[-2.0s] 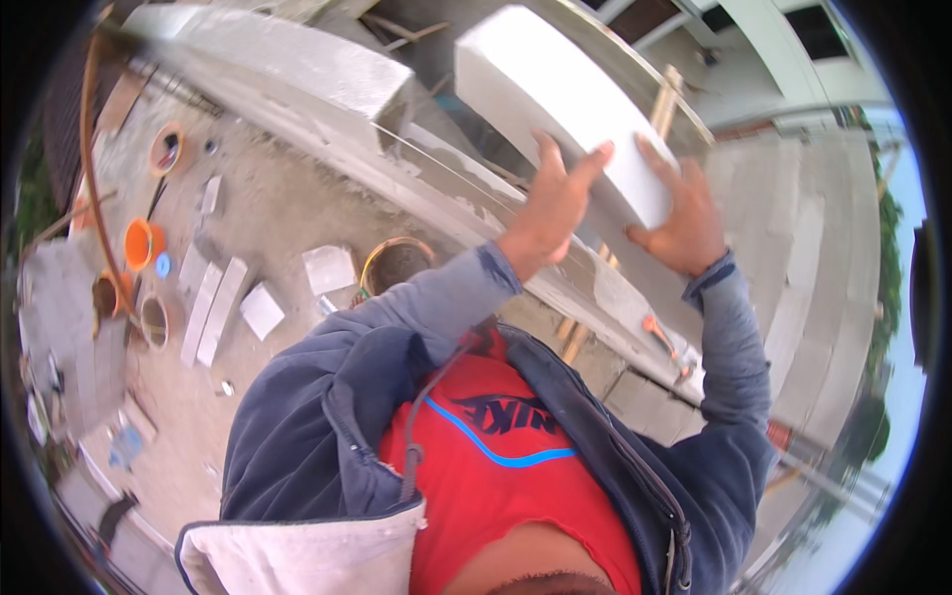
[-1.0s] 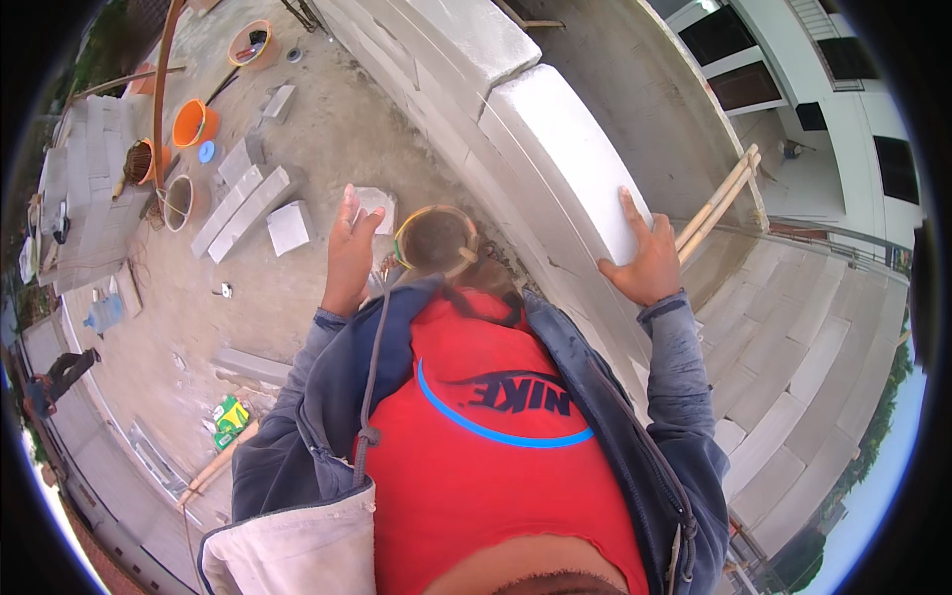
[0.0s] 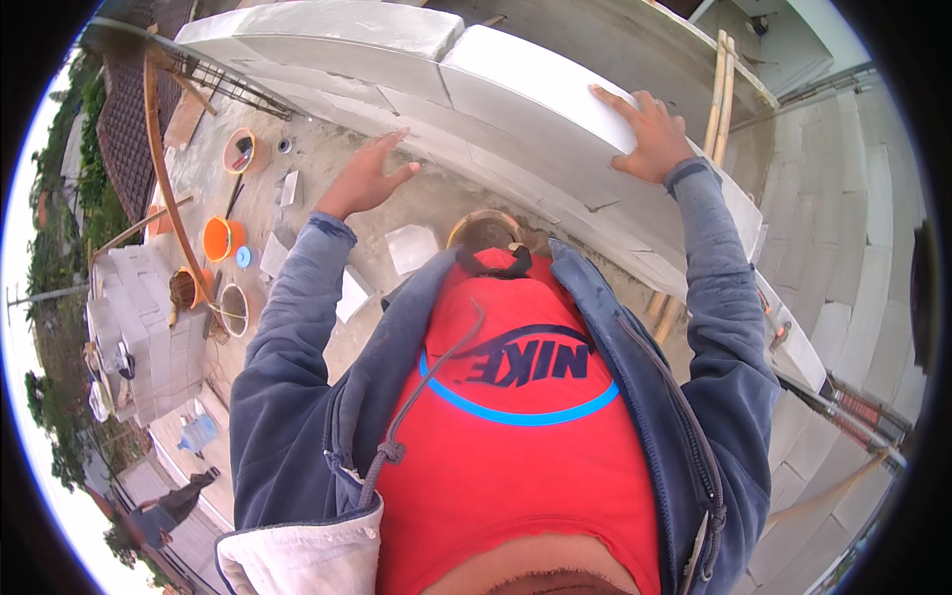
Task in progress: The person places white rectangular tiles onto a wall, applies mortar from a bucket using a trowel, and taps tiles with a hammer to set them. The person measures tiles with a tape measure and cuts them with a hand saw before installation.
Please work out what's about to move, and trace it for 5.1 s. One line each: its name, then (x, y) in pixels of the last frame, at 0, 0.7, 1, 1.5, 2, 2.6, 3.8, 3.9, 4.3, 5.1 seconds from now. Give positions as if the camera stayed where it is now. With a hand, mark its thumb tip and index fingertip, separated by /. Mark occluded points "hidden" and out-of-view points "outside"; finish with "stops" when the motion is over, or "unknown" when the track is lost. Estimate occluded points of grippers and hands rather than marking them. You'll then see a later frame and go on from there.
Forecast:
white rectangular block: (573, 119) (603, 133) (607, 134) (600, 139) stops
hammer with orange and grey handle: (771, 320) (771, 320) (771, 320) (771, 320) (771, 320) (764, 319) (550, 26) (535, 37) (520, 39) (558, 47)
left hand: (414, 167)/(406, 127) (435, 81)/(480, 26) (438, 80)/(480, 28) (433, 80)/(476, 28) (569, 145)/(602, 80) (645, 167)/(665, 131) (597, 158)/(635, 130) stops
right hand: (624, 163)/(594, 93) (727, 245)/(726, 174) (730, 241)/(725, 171) (730, 247)/(725, 174) (787, 357)/(787, 352) (749, 317)/(757, 325) (607, 68)/(575, 35) (592, 70)/(556, 40) (581, 69)/(541, 39) (577, 58)/(562, 50)

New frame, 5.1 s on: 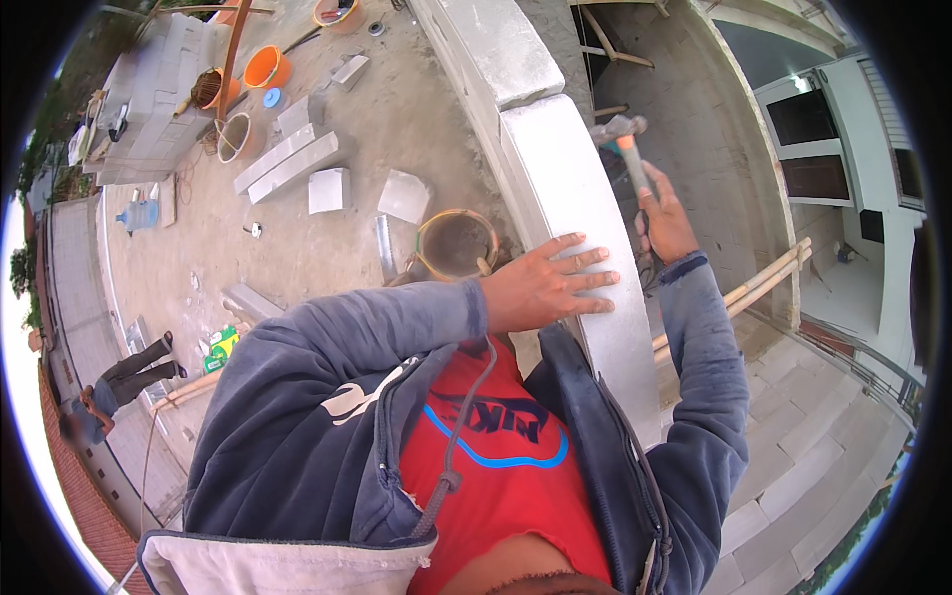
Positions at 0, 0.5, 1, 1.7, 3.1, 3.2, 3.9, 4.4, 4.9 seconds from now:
hammer with orange and grey handle: (637, 171) (589, 146) (673, 538) (568, 537) (670, 238) (639, 156) (575, 146) (692, 347) (666, 458)
left hand: (566, 302)/(609, 307) (559, 299)/(607, 307) (574, 286)/(614, 294) (563, 286)/(607, 279) (611, 322)/(554, 257) (623, 326)/(566, 260) (616, 333)/(559, 265) (607, 332)/(560, 272) (616, 328)/(581, 271)
right hand: (643, 194)/(642, 172) (632, 199)/(611, 151) (644, 518)/(675, 512) (573, 510)/(570, 507) (674, 385)/(710, 354) (664, 294)/(682, 247) (619, 244)/(607, 197) (693, 434)/(712, 428) (656, 474)/(669, 458)

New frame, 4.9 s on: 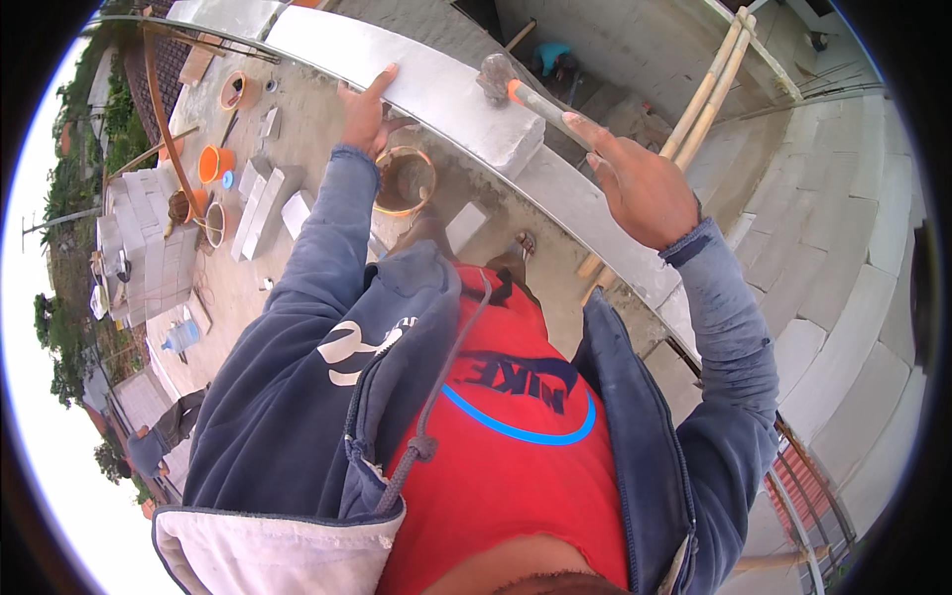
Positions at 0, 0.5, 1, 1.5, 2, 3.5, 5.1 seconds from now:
hammer with orange and grey handle: (543, 107) (508, 105) (307, 13) (416, 35) (527, 303) hidden (416, 103)
orange mortar bucket with yellow handle: (403, 180) (403, 180) (403, 180) (403, 180) (403, 180) (421, 189) (347, 276)
wooden-handled trowel: (423, 193) (423, 193) (423, 193) (423, 193) (423, 193) (423, 193) (386, 275)
left hand: (396, 68)/(366, 70) (406, 62)/(361, 73) (414, 72)/(367, 87) (397, 152)/(393, 138) (375, 296)/(370, 285) (376, 187)/(376, 196) (268, 320)/(270, 306)
right hand: (604, 169)/(577, 122) (576, 160)/(550, 109) (393, 29)/(362, 2) (496, 79)/(498, 63) (554, 346)/(563, 334) (412, 217)/(422, 204) (408, 316)/(389, 289)

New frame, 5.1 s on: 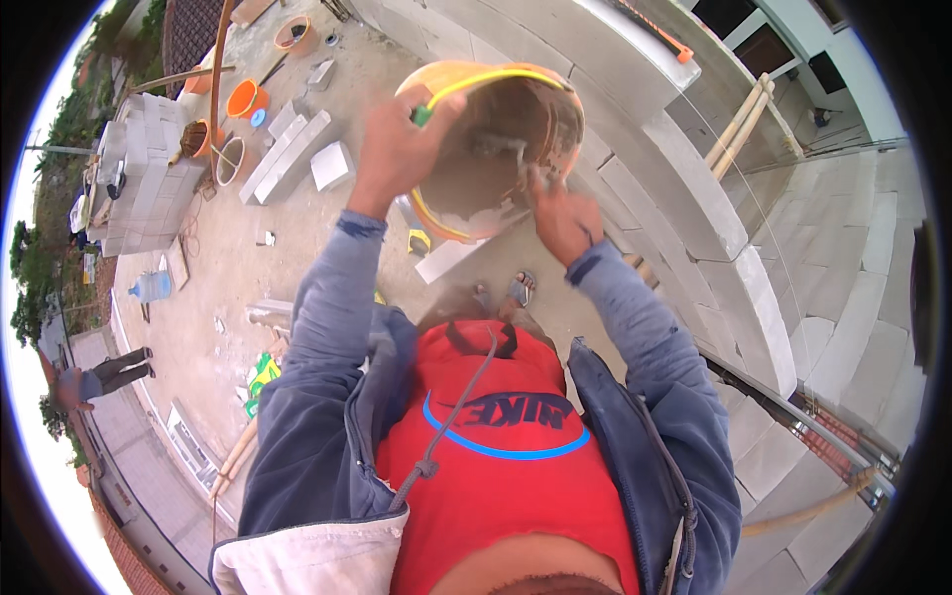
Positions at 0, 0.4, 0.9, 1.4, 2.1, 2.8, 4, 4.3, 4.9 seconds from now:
orange mortar bucket with yellow handle: (488, 149) (450, 180) (571, 196) (689, 208) (614, 270) (626, 259) (720, 268) (734, 259) (679, 271)
wooden-handled trowel: (524, 164) (515, 230) (540, 248) (645, 255) (650, 170) (679, 223) (593, 280) (616, 278) (715, 226)
left hand: (459, 105)/(436, 113) (441, 128)/(422, 150) (590, 146)/(548, 155) (568, 150)/(561, 156) (472, 277)/(468, 279) (502, 226)/(504, 237) (649, 216)/(613, 222) (632, 202)/(609, 219) (537, 257)/(538, 261)
right hand: (551, 203)/(538, 170) (531, 273)/(532, 234) (548, 283)/(559, 252) (687, 280)/(663, 269) (658, 213)/(660, 188) (668, 259)/(679, 240) (607, 303)/(612, 271) (646, 288)/(623, 284) (725, 248)/(730, 226)

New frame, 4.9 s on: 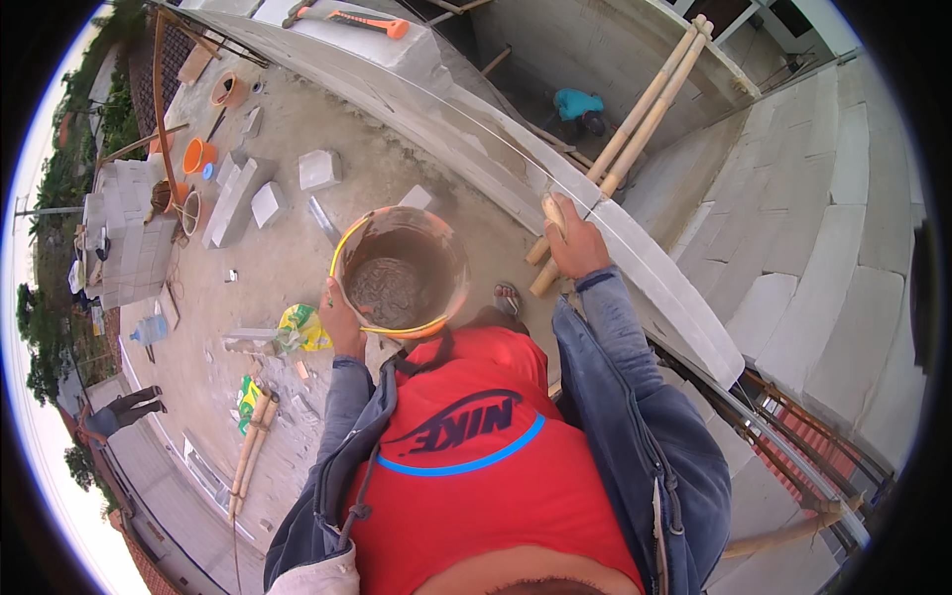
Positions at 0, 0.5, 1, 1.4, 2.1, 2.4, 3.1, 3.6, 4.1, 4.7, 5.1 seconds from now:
orange mortar bucket with yellow handle: (402, 272) (411, 277) (462, 251) (429, 282) (390, 296) (384, 326) (442, 272) (478, 291) (425, 261) (412, 312) (414, 297)
wooden-handled trowel: (546, 196) (610, 256) (501, 241) (433, 322) (554, 255) (613, 244) (612, 299) (493, 288) (458, 322) (564, 251) (549, 226)
left hand: (327, 277)/(346, 278) (338, 282)/(354, 281) (394, 233)/(396, 256) (391, 262)/(379, 280) (316, 309)/(334, 301) (318, 344)/(331, 339) (354, 284)/(370, 275) (432, 278)/(413, 296) (338, 261)/(357, 266) (339, 325)/(355, 320) (339, 314)/(353, 308)
right hand: (552, 221)/(558, 192) (613, 289)/(619, 255) (513, 292)/(514, 259) (441, 343)/(442, 314) (560, 280)/(557, 260) (618, 273)/(625, 245) (610, 339)/(615, 316) (497, 325)/(499, 298) (494, 335)/(470, 325) (560, 274)/(568, 242) (556, 270)/(553, 239)

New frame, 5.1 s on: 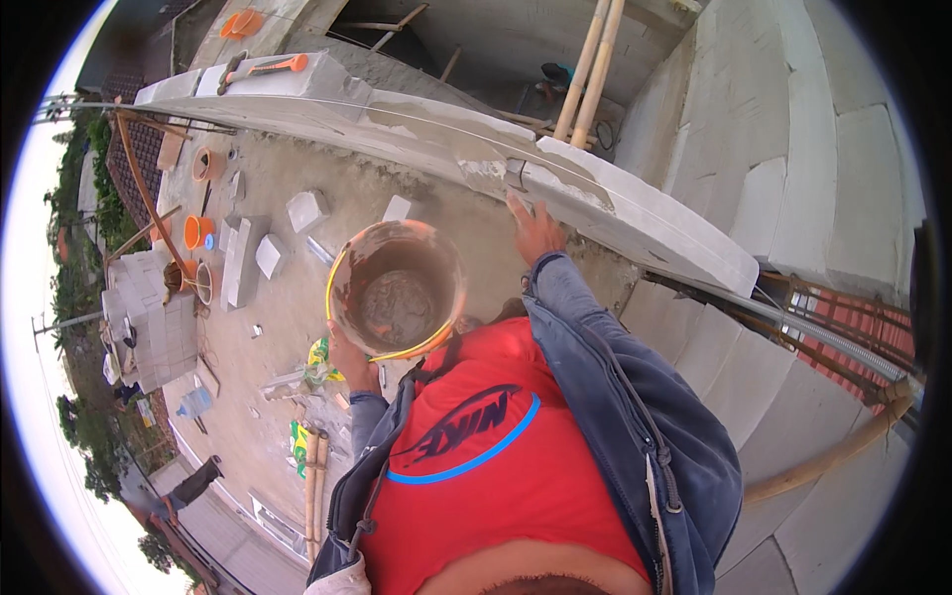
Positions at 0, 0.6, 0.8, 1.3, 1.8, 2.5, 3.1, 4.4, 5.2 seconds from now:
orange mortar bucket with yellow handle: (397, 290) (400, 269) (393, 269) (282, 319) (232, 338) (249, 251) (289, 228) (275, 239) (279, 269)
wooden-handled trowel: (503, 186) (583, 230) (528, 275) (347, 281) (291, 277) (300, 286) (352, 205) (322, 233) (296, 276)
left hand: (330, 322)/(345, 315) (326, 276)/(344, 269) (320, 274)/(339, 273) (243, 319)/(253, 327) (201, 342)/(215, 348) (230, 256)/(235, 272) (231, 251)/(249, 244) (225, 253)/(240, 251) (262, 285)/(272, 285)
right hand: (524, 226)/(510, 196) (572, 274)/(585, 249) (535, 314)/(538, 287) (367, 314)/(352, 280) (325, 311)/(302, 282) (294, 301)/(301, 290) (344, 236)/(345, 222) (324, 245)/(328, 226) (380, 272)/(394, 270)

